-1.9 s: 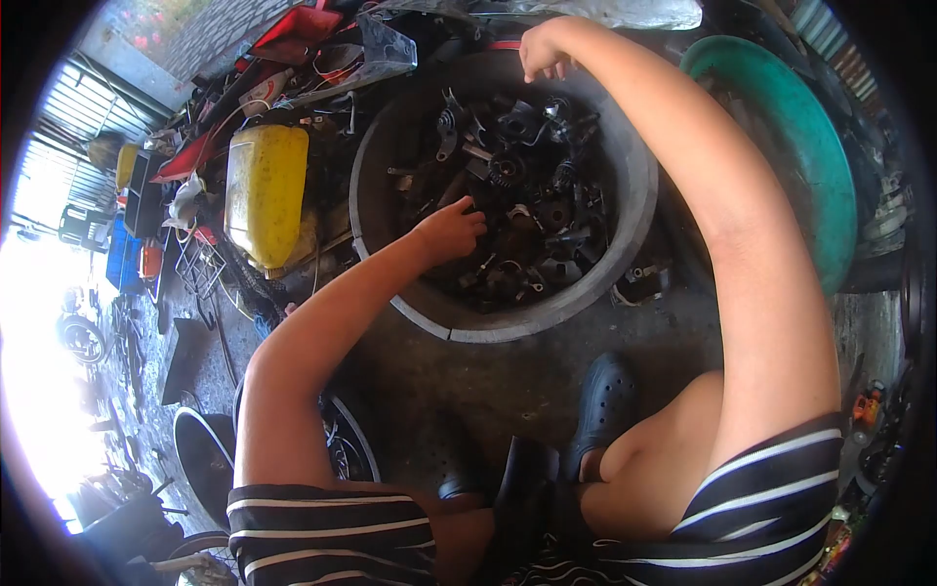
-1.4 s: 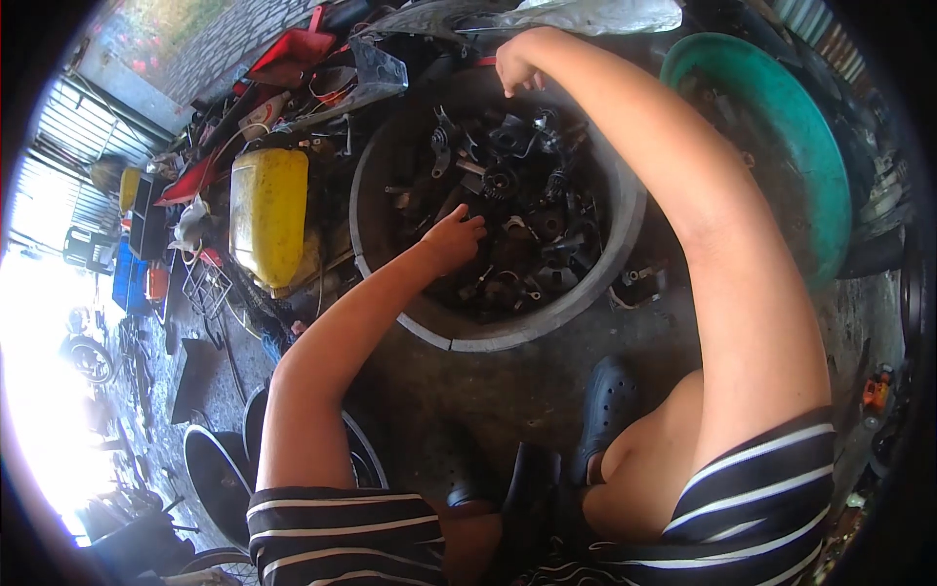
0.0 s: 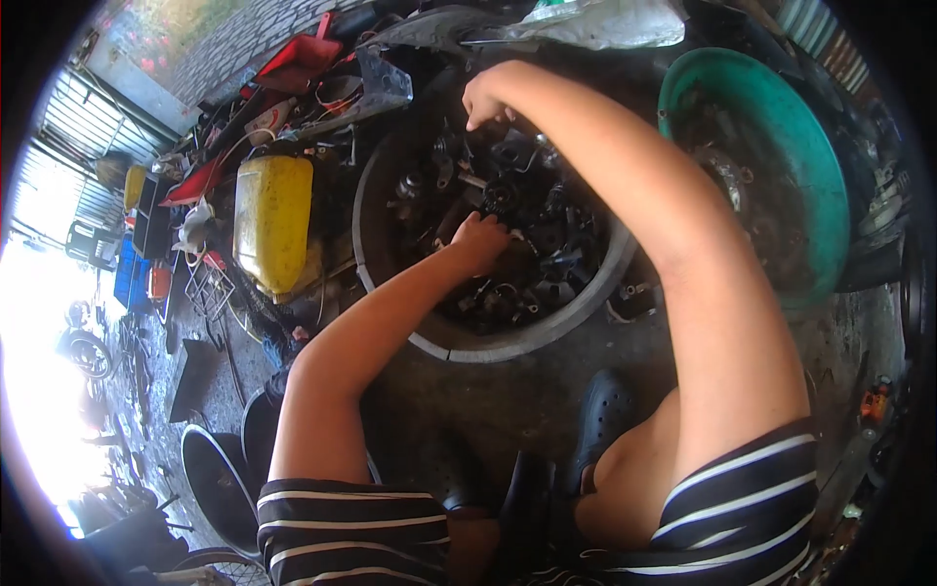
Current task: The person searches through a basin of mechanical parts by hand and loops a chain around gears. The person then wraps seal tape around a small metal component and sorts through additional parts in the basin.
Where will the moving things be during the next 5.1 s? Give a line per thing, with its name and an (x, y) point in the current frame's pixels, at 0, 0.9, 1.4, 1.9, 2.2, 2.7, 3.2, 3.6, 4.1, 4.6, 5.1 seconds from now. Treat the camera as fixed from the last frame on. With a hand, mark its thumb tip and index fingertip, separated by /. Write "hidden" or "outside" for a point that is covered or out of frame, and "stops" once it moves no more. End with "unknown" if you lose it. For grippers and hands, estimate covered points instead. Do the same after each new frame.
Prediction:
left hand: (489, 266)/(503, 250) (491, 191)/(497, 157) (477, 233)/(480, 205) (475, 222)/(479, 191) (474, 224)/(480, 190) (493, 276)/(501, 252) (511, 292)/(513, 277) (474, 162)/(463, 146) (470, 270)/(465, 248) (486, 309)/(478, 287) (493, 318)/(492, 296)
right hand: (471, 130)/(478, 115) (521, 162)/(526, 150) (545, 307)/(538, 292) (545, 296)/(537, 276) (547, 291)/(539, 273) (532, 145)/(538, 139) (530, 146)/(541, 139) (536, 148)/(540, 139) (575, 266)/(570, 251) (569, 269)/(577, 248) (550, 195)/(544, 184)

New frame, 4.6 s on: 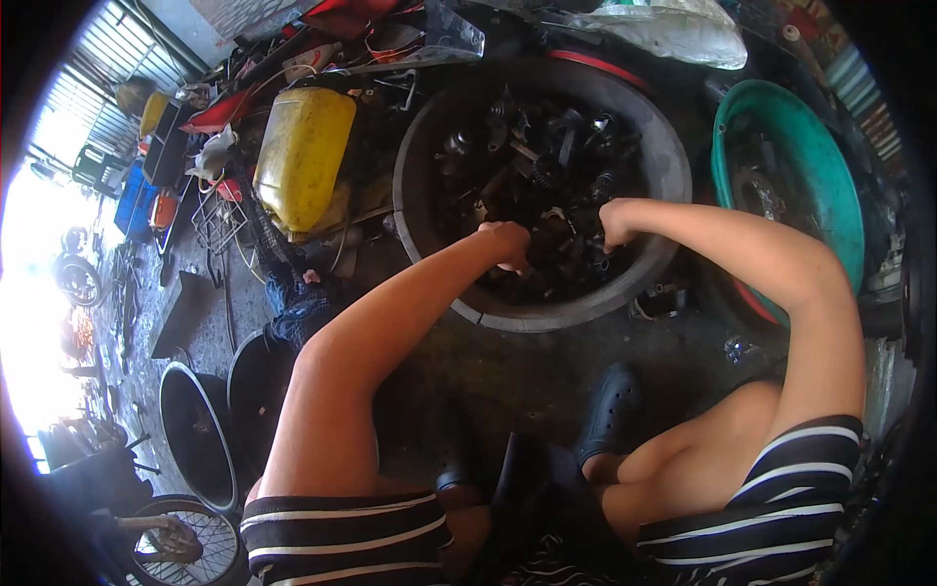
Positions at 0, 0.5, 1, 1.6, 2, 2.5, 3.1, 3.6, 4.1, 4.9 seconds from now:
steel shaft with gears: (602, 186) (602, 186) (602, 186) (602, 186) (602, 186) hidden hidden hidden (582, 157) (546, 121)
left hand: (522, 280)/(515, 256) (525, 290)/(526, 269) (530, 287)/(529, 266) (529, 281)/(529, 263) (524, 148)/(513, 109) (505, 286)/(518, 265) (508, 286)/(515, 266) (509, 282)/(519, 263) (520, 206)/(508, 181) (527, 170)/(519, 159)
right hand: (609, 255)/(617, 237) (606, 178)/(600, 167) (628, 137)/(635, 130) (617, 135)/(624, 128) (619, 140)/(623, 133) (622, 199)/(593, 186) (604, 193)/(594, 188) (591, 192)/(588, 183) (574, 151)/(577, 136) (556, 77)/(558, 85)

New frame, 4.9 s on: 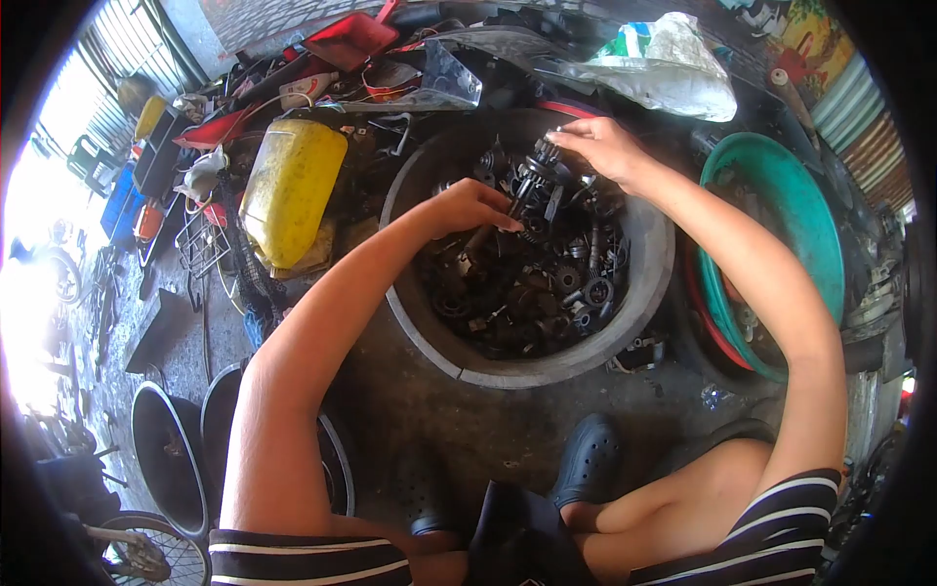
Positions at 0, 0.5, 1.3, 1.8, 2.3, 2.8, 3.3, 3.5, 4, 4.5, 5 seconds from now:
steel shaft with gears: (536, 176) (509, 180) stops
left hand: (515, 228)/(507, 216) (466, 208)/(461, 173) (492, 292)/(490, 269) (526, 295)/(516, 276) (549, 306)/(540, 286) (528, 305)/(529, 293) (537, 304)/(535, 293) (543, 310)/(539, 302) (539, 292)/(535, 285) (532, 274)/(529, 268) (530, 275)/(525, 264)
right hand: (552, 136)/(551, 143) (559, 170)/(566, 159) (612, 268)/(590, 251) (586, 261)/(586, 265) (586, 267)/(587, 269) (589, 244)/(592, 239) (576, 276)/(572, 277) (571, 276)/(566, 271) (555, 277)/(548, 270) (551, 265)/(552, 258) (554, 265)/(554, 260)

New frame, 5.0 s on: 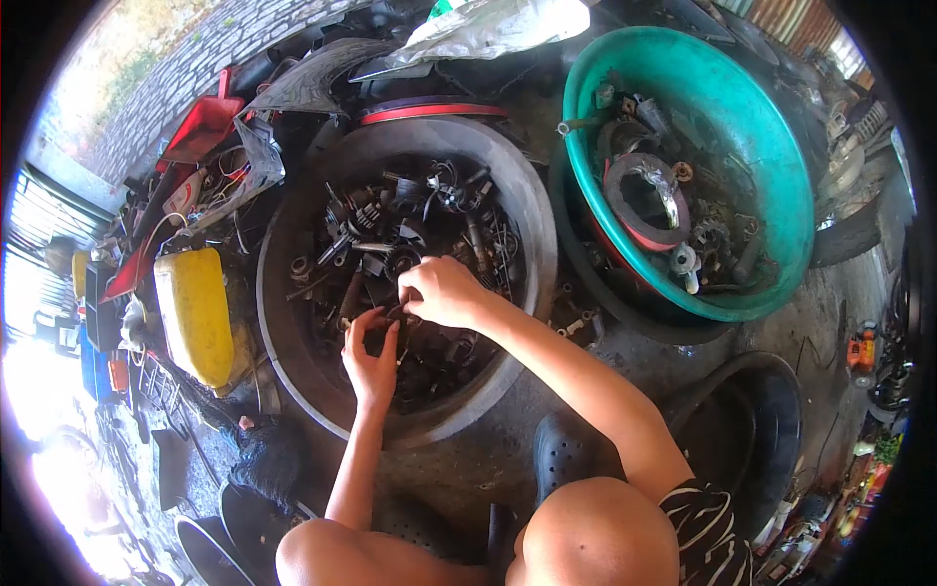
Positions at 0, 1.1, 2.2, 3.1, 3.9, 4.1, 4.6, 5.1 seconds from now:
small dark metal component: (397, 311) (420, 364) (392, 326) hidden hidden hidden hidden hidden
left hand: (394, 327)/(384, 318) (434, 372)/(427, 351) (398, 329)/(395, 326) (417, 363)/(399, 334) (399, 362)/(393, 337) (399, 362)/(394, 335) (398, 349)/(389, 326) (361, 322)/(340, 305)
right hand: (414, 307)/(413, 300) (412, 256)/(425, 225) (416, 319)/(410, 305) (442, 297)/(439, 289) (444, 298)/(446, 293) (424, 341)/(427, 328) (439, 304)/(441, 281) (439, 309)/(440, 300)

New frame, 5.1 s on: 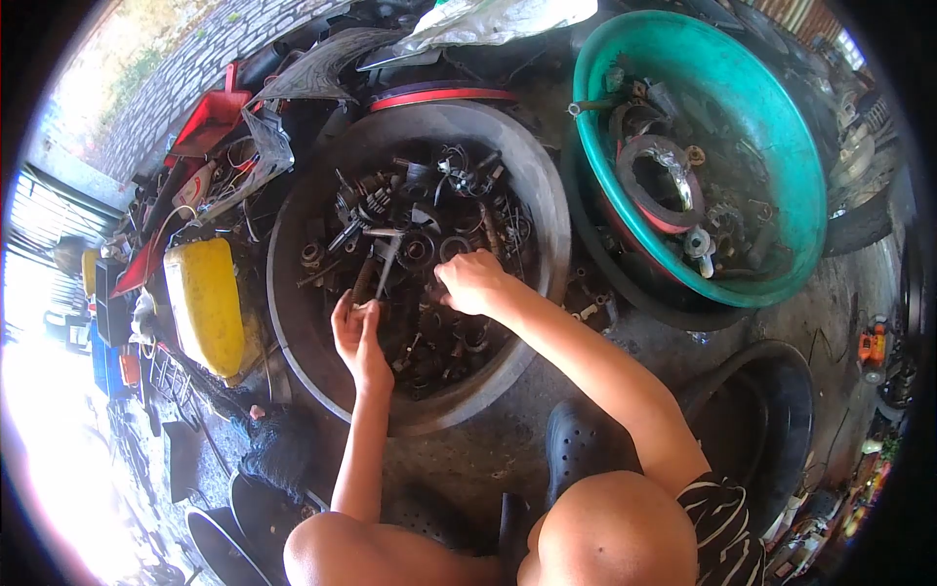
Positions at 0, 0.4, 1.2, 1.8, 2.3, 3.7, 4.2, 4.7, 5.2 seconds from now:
left hand: (372, 306)/(350, 290) (418, 329)/(399, 313) (414, 342)/(402, 325) (416, 343)/(397, 317) (418, 340)/(396, 318) (414, 349)/(403, 336) (400, 343)/(399, 331) (373, 314)/(362, 316) (319, 300)/(297, 275)
right hand: (451, 294)/(452, 285) (468, 298)/(468, 293) (471, 304)/(470, 297) (469, 307)/(471, 304) (476, 299)/(474, 295) (444, 272)/(451, 255) (447, 275)/(445, 250) (449, 281)/(445, 254) (447, 283)/(446, 257)

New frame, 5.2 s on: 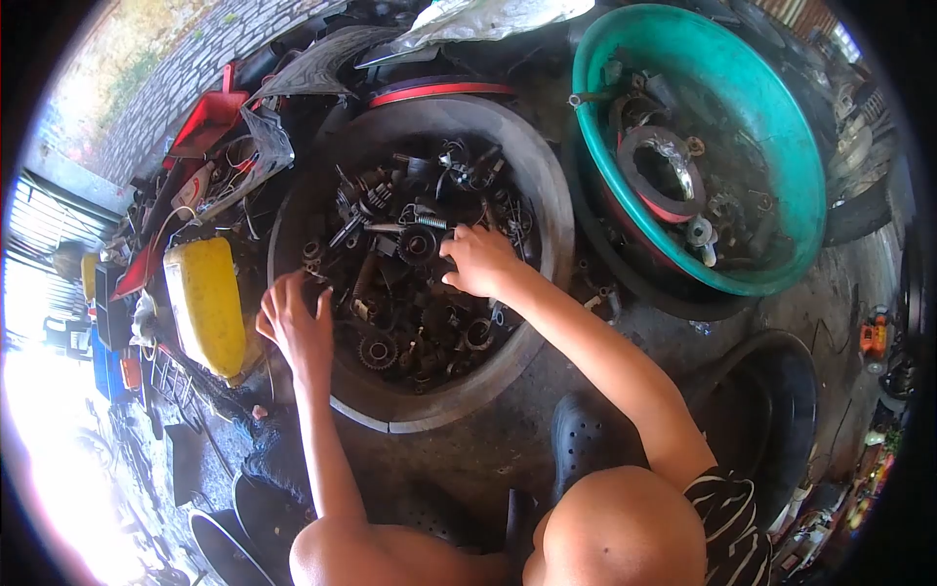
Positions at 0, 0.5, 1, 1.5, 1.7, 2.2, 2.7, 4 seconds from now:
left hand: (321, 296)/(299, 270) (439, 340)/(436, 311) (428, 332)/(415, 296) (424, 330)/(409, 305) (424, 330)/(411, 310) (438, 338)/(436, 310) (437, 342)/(438, 308) (418, 328)/(407, 303)
right hand: (450, 276)/(448, 251) (469, 287)/(460, 265) (460, 271)/(451, 265) (456, 271)/(453, 273) (446, 258)/(438, 252) (462, 248)/(460, 236) (474, 242)/(476, 235) (481, 252)/(479, 243)

